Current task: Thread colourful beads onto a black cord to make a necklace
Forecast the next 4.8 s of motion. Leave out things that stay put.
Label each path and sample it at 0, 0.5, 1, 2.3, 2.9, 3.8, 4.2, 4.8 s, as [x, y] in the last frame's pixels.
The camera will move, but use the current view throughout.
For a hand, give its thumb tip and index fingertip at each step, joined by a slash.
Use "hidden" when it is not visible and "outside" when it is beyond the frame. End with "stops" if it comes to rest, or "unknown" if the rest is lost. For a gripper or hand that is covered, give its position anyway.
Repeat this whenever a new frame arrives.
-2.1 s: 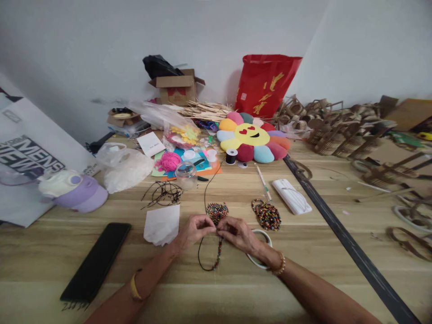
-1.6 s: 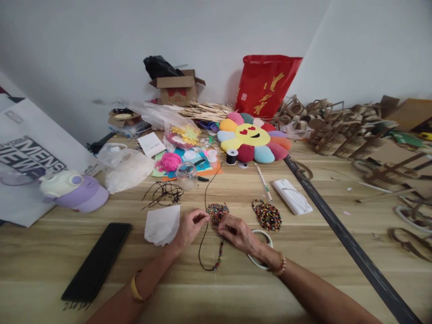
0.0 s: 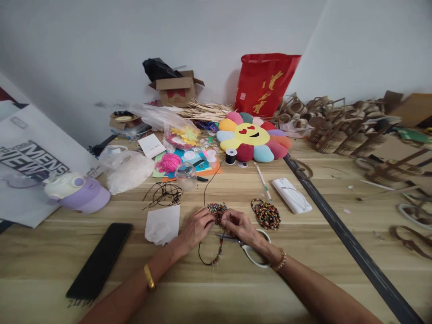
left hand: [213, 221]/[216, 223] [212, 219]/[214, 221] [215, 223]/[213, 222] [215, 229]/[213, 226] [215, 230]/[214, 227] [215, 232]/[214, 232] [213, 226]/[211, 227] [215, 231]/[213, 231]
right hand: [221, 221]/[224, 224] [221, 222]/[225, 224] [220, 222]/[224, 226] [217, 229]/[221, 232] [217, 230]/[221, 233] [215, 234]/[217, 234] [216, 235]/[219, 237] [216, 234]/[218, 234]

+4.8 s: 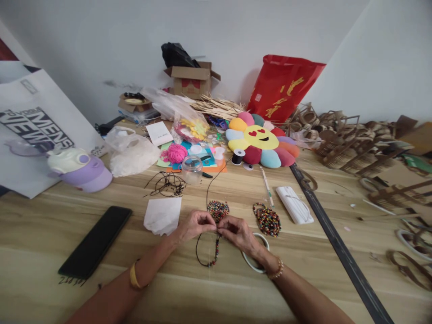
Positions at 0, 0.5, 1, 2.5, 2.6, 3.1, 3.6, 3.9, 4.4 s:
left hand: [217, 229]/[214, 229] [216, 229]/[214, 228] [209, 215]/[210, 217] [214, 224]/[215, 222] stops
right hand: [217, 232]/[218, 232] [218, 229]/[219, 230] [221, 222]/[222, 225] [220, 225]/[221, 228] stops

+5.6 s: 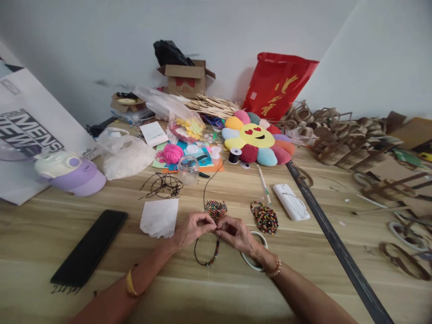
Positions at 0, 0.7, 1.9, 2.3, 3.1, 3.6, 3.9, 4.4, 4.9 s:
left hand: [216, 226]/[214, 229] [215, 224]/[213, 228] [211, 216]/[213, 218] [210, 217]/[213, 220] [213, 223]/[212, 221] [213, 224]/[212, 222] [213, 225]/[212, 223] [214, 228]/[213, 226] [216, 232]/[212, 230]
right hand: [215, 233]/[218, 233] [216, 232]/[217, 230] [222, 219]/[223, 224] [221, 221]/[222, 225] [218, 227]/[220, 230] [219, 226]/[220, 230] [219, 227]/[220, 230] [218, 227]/[220, 231] [216, 234]/[218, 231]

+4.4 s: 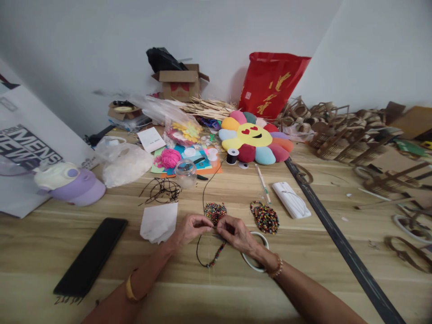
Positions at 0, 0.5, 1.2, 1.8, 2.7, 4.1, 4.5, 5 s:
left hand: [213, 231]/[213, 228] [215, 235]/[211, 233] [214, 229]/[212, 230] [206, 216]/[211, 216] [211, 221]/[213, 223] [206, 217]/[209, 219] stops

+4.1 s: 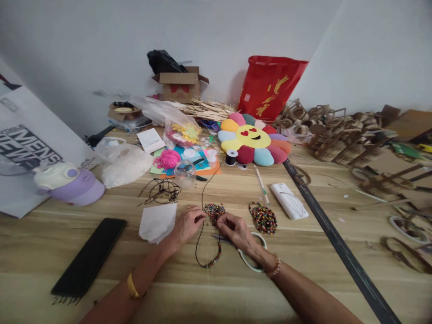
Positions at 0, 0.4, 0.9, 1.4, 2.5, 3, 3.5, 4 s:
left hand: [204, 218]/[207, 220] [203, 217]/[206, 219] [206, 217]/[207, 221] [205, 217]/[207, 220] [209, 223]/[209, 221] [210, 225]/[209, 223] stops

